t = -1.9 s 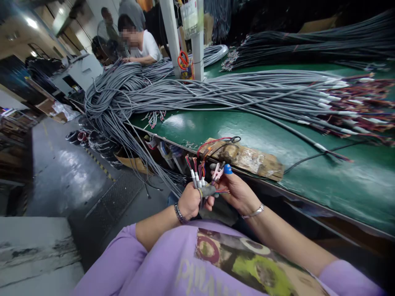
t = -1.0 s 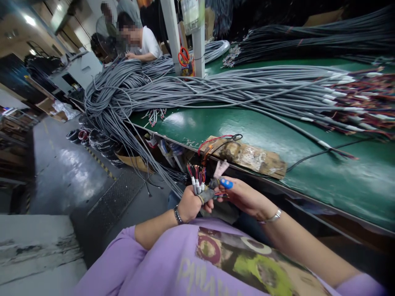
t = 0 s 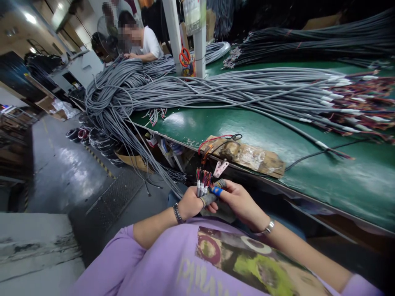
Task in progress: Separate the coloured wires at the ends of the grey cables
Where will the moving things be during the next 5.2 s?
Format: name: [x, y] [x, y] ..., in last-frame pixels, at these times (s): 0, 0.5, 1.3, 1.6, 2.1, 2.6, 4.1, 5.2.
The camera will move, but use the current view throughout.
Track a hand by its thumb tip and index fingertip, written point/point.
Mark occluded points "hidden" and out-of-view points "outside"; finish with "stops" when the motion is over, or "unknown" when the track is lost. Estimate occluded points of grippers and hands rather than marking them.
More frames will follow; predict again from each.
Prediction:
bunch of grey cables with coloured wire ends: [202, 188] [193, 184] [196, 186] [194, 185] [195, 186] [197, 180] stops
left hand: [220, 196]/[216, 205] [210, 184]/[209, 195] [213, 189]/[210, 199] [211, 187]/[210, 199] [213, 190]/[211, 200] [216, 189]/[213, 196] [220, 182]/[218, 192] [218, 182]/[215, 191]
right hand: [212, 188]/[217, 193] [212, 184]/[213, 188] [208, 185]/[212, 189] [208, 183]/[213, 190] [208, 184]/[211, 189] [229, 163]/[218, 171] [225, 163]/[212, 169] [227, 160]/[215, 168]

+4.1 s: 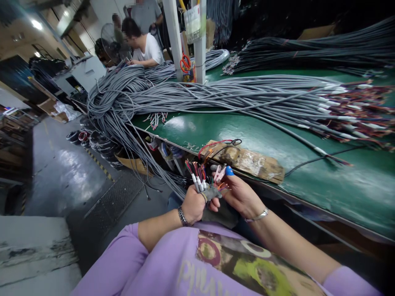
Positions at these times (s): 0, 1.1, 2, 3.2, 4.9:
bunch of grey cables with coloured wire ends: [199, 183] [197, 183] [200, 193] [197, 189] [201, 184]
left hand: [220, 187]/[218, 197] [218, 186]/[215, 196] [218, 197]/[214, 208] [214, 192]/[211, 202] [221, 188]/[219, 197]
right hand: [225, 167]/[211, 174] [226, 165]/[215, 172] [214, 190]/[217, 193] [213, 191]/[216, 194] [228, 164]/[212, 177]

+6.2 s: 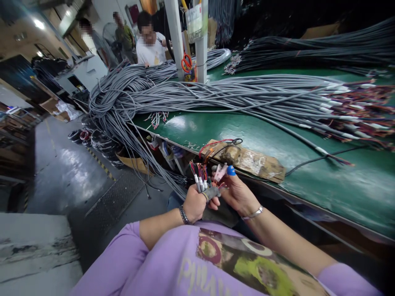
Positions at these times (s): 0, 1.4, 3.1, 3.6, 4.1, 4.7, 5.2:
left hand: [220, 187]/[218, 194] [218, 194]/[216, 203] [220, 188]/[217, 196] [217, 187]/[216, 195] [217, 184]/[216, 195] [213, 183]/[213, 192] [216, 184]/[215, 192]
right hand: [228, 165]/[217, 171] [211, 189]/[216, 193] [229, 165]/[218, 174] [227, 168]/[219, 172] unknown

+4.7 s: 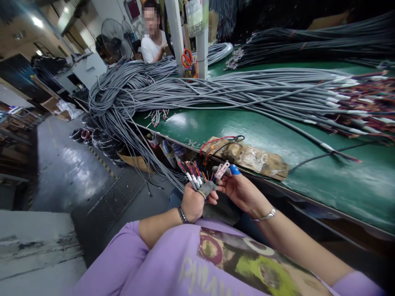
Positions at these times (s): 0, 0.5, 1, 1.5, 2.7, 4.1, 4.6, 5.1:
bunch of grey cables with coloured wire ends: [196, 182] [200, 182] [202, 181] [195, 185] [195, 182] [193, 190] [193, 193] [195, 193]
left hand: [214, 181]/[214, 190] [217, 181]/[216, 190] [219, 182]/[216, 189] [211, 184]/[211, 192] [213, 182]/[217, 182] [209, 192]/[211, 194] [208, 194]/[211, 197] [212, 198]/[215, 202]
right hand: [227, 165]/[219, 171] [226, 165]/[220, 170] [227, 165]/[218, 168] [228, 172]/[222, 180] [229, 164]/[217, 171] unknown

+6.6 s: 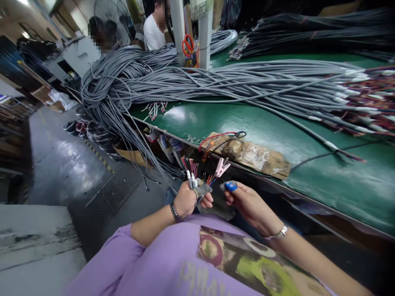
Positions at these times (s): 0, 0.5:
bunch of grey cables with coloured wire ends: [192, 180] [200, 185]
left hand: [213, 185]/[209, 194] [218, 192]/[212, 202]
right hand: [224, 184]/[224, 190] [211, 187]/[215, 189]

